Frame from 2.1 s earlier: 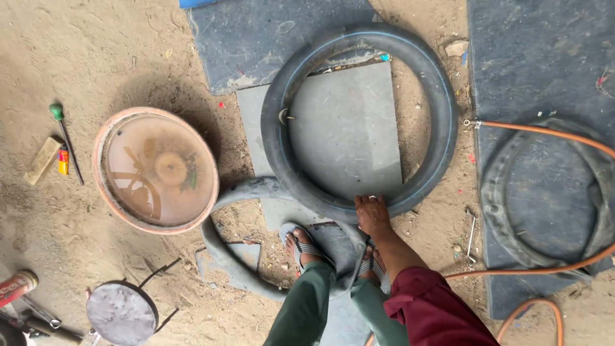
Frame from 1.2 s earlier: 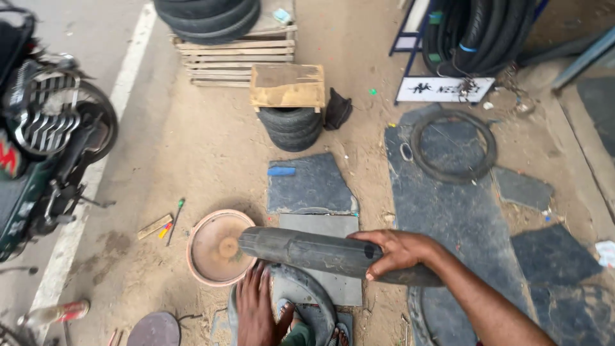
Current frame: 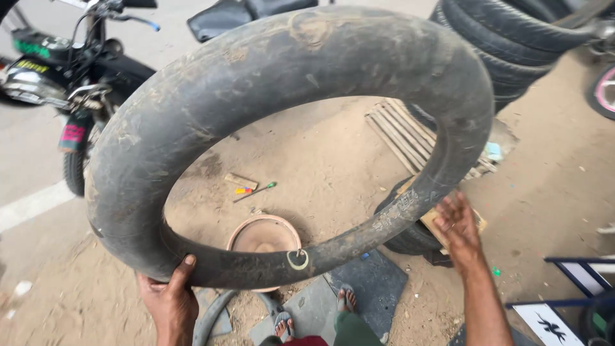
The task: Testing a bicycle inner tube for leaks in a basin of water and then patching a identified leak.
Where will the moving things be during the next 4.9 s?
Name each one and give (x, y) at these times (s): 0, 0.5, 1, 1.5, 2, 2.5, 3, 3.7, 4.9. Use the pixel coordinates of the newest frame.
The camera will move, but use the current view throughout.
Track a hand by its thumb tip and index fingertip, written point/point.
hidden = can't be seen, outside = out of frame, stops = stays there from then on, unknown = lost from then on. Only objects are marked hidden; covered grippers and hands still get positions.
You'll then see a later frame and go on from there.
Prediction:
inflated black inner tube with blue stripe: (290, 149) (316, 133) (307, 158) (287, 164) (316, 188) (260, 229) (258, 226) (267, 235) (271, 227)
left hand: (190, 261)/(158, 245) (217, 314)/(173, 314) outside outside (221, 319)/(211, 318) (239, 298)/(226, 304) (254, 292)/(241, 298) (286, 277)/(283, 280) (280, 279)/(281, 271)
right hand: (438, 219)/(461, 192) (433, 145)/(445, 118) (425, 127)/(428, 100) (409, 129)/(412, 104) (389, 142)/(389, 141) (304, 189)/(308, 171) (301, 205)/(305, 188) (303, 207)/(308, 188) (309, 211)/(314, 193)

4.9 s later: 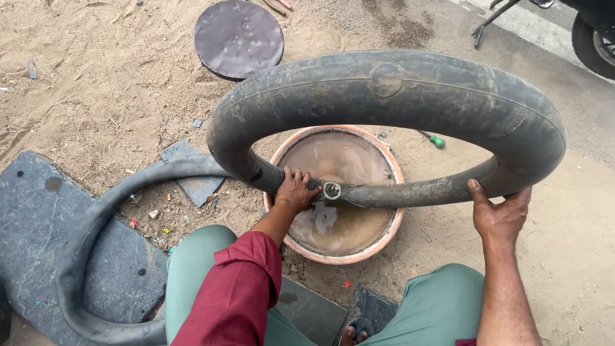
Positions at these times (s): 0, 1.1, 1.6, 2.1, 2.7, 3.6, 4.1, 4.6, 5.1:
inflated black inner tube with blue stripe: (386, 130) (375, 128) (379, 130) (381, 119) (380, 110) (372, 125) (379, 132) (390, 140) (376, 131)
left hand: (308, 193)/(320, 188) (307, 192)/(320, 186) (301, 197)/(308, 184) (316, 203)/(332, 189) (313, 196)/(326, 190) (295, 198)/(307, 186) (310, 198)/(322, 183) (295, 188)/(305, 178) (310, 186)/(322, 178)
right hand: (469, 185)/(519, 173) (458, 184)/(516, 176) (455, 189)/(498, 179) (443, 188)/(467, 178) (485, 172)/(552, 142) (458, 190)/(510, 175) (463, 190)/(508, 177) (496, 176)/(572, 145) (482, 168)/(545, 144)

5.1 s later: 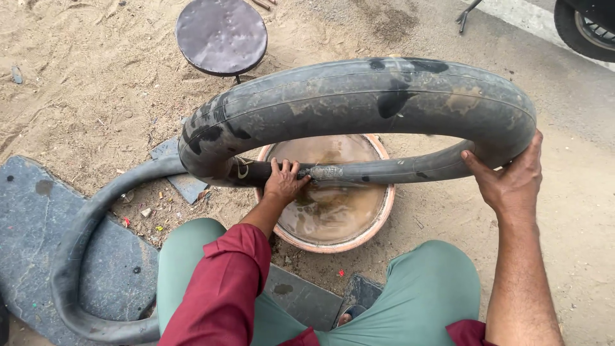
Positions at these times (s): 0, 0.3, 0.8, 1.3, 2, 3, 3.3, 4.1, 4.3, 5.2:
inflated black inner tube with blue stripe: (357, 123) (352, 121) (347, 119) (346, 126) (371, 136) (332, 129) (335, 125) (352, 108) (357, 121) (335, 120)
left hand: (297, 182)/(310, 174) (297, 183)/(307, 176) (293, 186)/(300, 176) (279, 186)/(278, 179) (312, 182)/(325, 174) (289, 191)/(294, 180) (283, 189)/(290, 180) (300, 183)/(319, 174) (302, 181)/(316, 175) (290, 182)/(297, 175)
right hand: (462, 154)/(522, 125) (453, 156)/(509, 129) (450, 159)/(501, 136) (432, 170)/(474, 154) (440, 172)/(477, 158) (427, 158)/(476, 134) (427, 159)/(476, 139) (433, 169)/(476, 150) (455, 164)/(522, 133) (440, 158)/(494, 124)

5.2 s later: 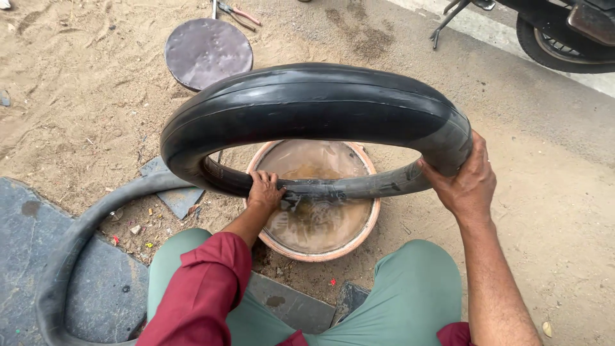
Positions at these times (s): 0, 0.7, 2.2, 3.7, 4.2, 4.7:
inflated black inner tube with blue stripe: (317, 132) (327, 136) (336, 137) (341, 139) (343, 140) (346, 143)
left hand: (278, 195)/(285, 187) (268, 195)/(274, 187) (277, 199)/(290, 190) (274, 199)/(282, 188) (259, 203)/(260, 188) (268, 196)/(276, 184)
right hand: (417, 163)/(463, 128) (421, 172)/(465, 151) (424, 179)/(471, 157) (433, 171)/(488, 146) (426, 179)/(471, 158) (435, 178)/(468, 159)

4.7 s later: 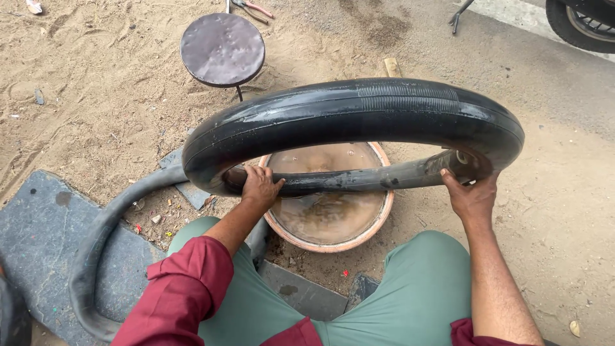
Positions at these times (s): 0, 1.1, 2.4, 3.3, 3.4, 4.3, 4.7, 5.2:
inflated black inner tube with blue stripe: (353, 137) (319, 58) (364, 74) (337, 99) (333, 103) (336, 95) stops
left hand: (274, 190)/(282, 179) (359, 257)/(356, 193) (264, 194)/(272, 163) (272, 196)/(279, 185) (276, 194)/(287, 186) (287, 191)/(300, 183) stops
right hand: (443, 173)/(477, 153) (458, 214)/(464, 160) (361, 207)/(346, 182) (360, 206)/(346, 176) (362, 203)/(346, 179) (359, 199)/(347, 180) (357, 196)/(346, 181) (356, 198)/(348, 186)

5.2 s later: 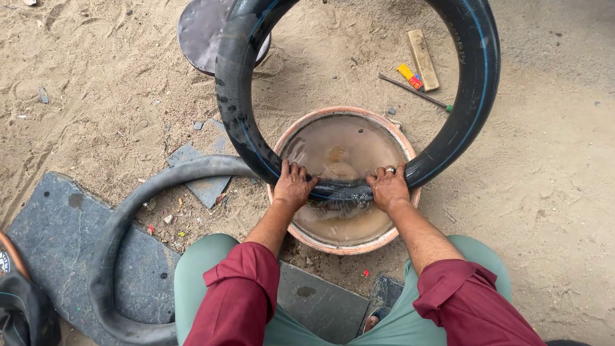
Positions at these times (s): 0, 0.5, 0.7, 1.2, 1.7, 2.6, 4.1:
inflated black inner tube with blue stripe: (357, 77) (354, 79) (350, 79) (327, 90) (329, 90) (338, 78) (151, 102)
left hand: (306, 186)/(317, 176) (303, 191)/(315, 177) (300, 192)/(312, 179) (294, 197)/(305, 181) (295, 187)/(306, 174) (297, 192)/(309, 178) (241, 186)/(224, 106)
right hand: (379, 190)/(369, 175) (378, 190)/(370, 179) (374, 192)/(369, 181) (364, 193)/(359, 181) (366, 188)/(360, 174) (373, 189)/(362, 174) (359, 194)/(361, 195)

